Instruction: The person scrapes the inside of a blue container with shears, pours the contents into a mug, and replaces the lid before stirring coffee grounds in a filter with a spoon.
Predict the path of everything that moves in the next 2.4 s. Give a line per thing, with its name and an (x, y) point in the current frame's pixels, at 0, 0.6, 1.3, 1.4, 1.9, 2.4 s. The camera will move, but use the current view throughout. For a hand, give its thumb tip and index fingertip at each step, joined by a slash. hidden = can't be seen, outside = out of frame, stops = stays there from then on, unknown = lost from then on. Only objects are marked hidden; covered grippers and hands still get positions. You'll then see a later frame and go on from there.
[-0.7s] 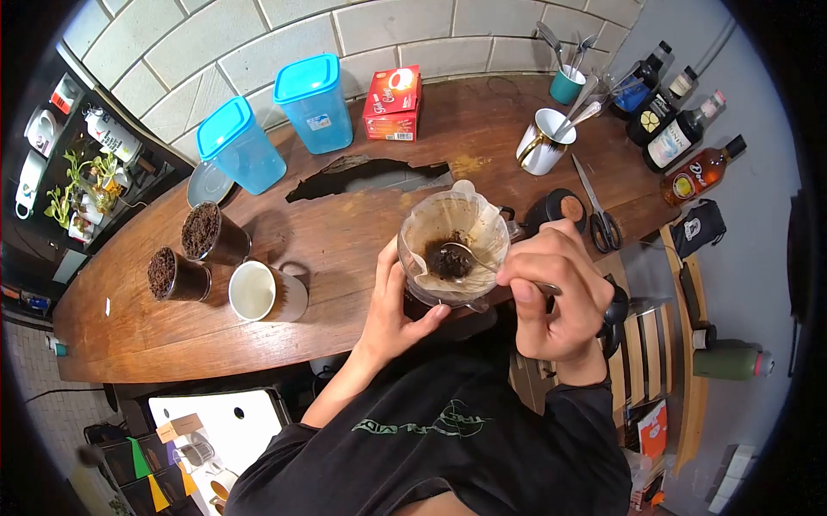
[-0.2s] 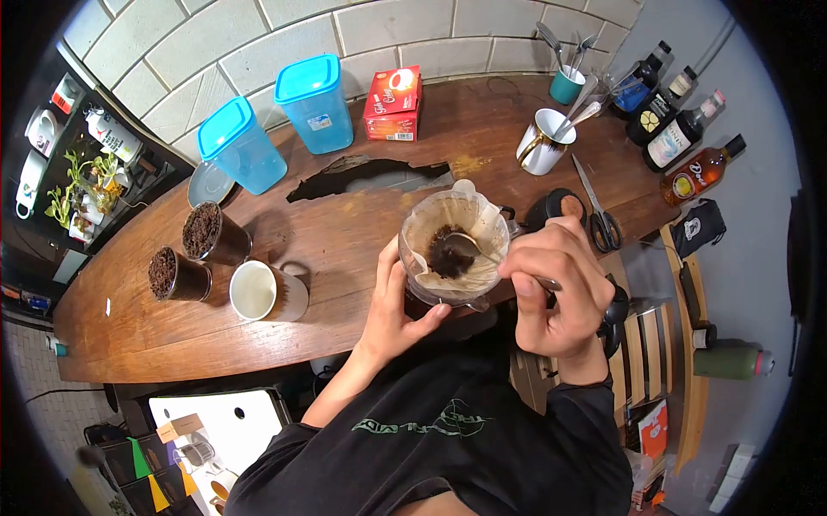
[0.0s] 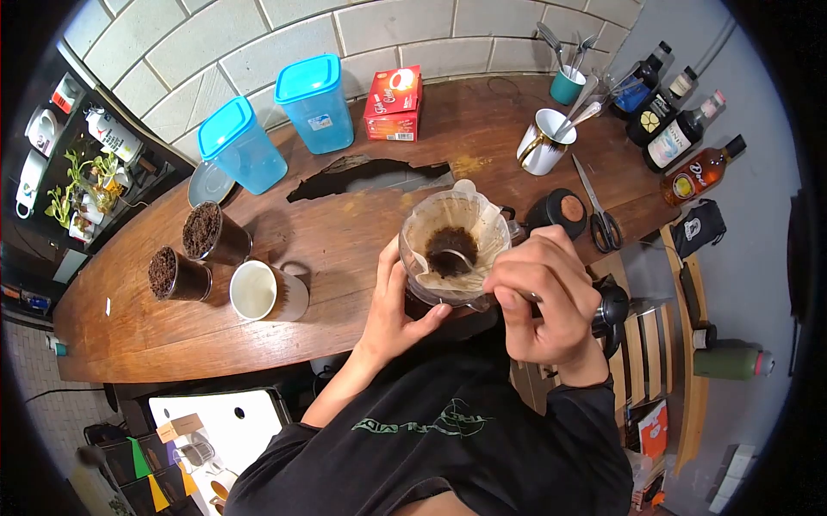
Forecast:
metal spoon: (477, 275) (488, 260) (489, 267) (479, 270) (485, 271) (494, 253)
right hand: (491, 283)/(498, 279) (503, 266)/(506, 264) (501, 280)/(508, 275) (493, 278)/(499, 273) (498, 284)/(504, 279) (503, 268)/(511, 262)

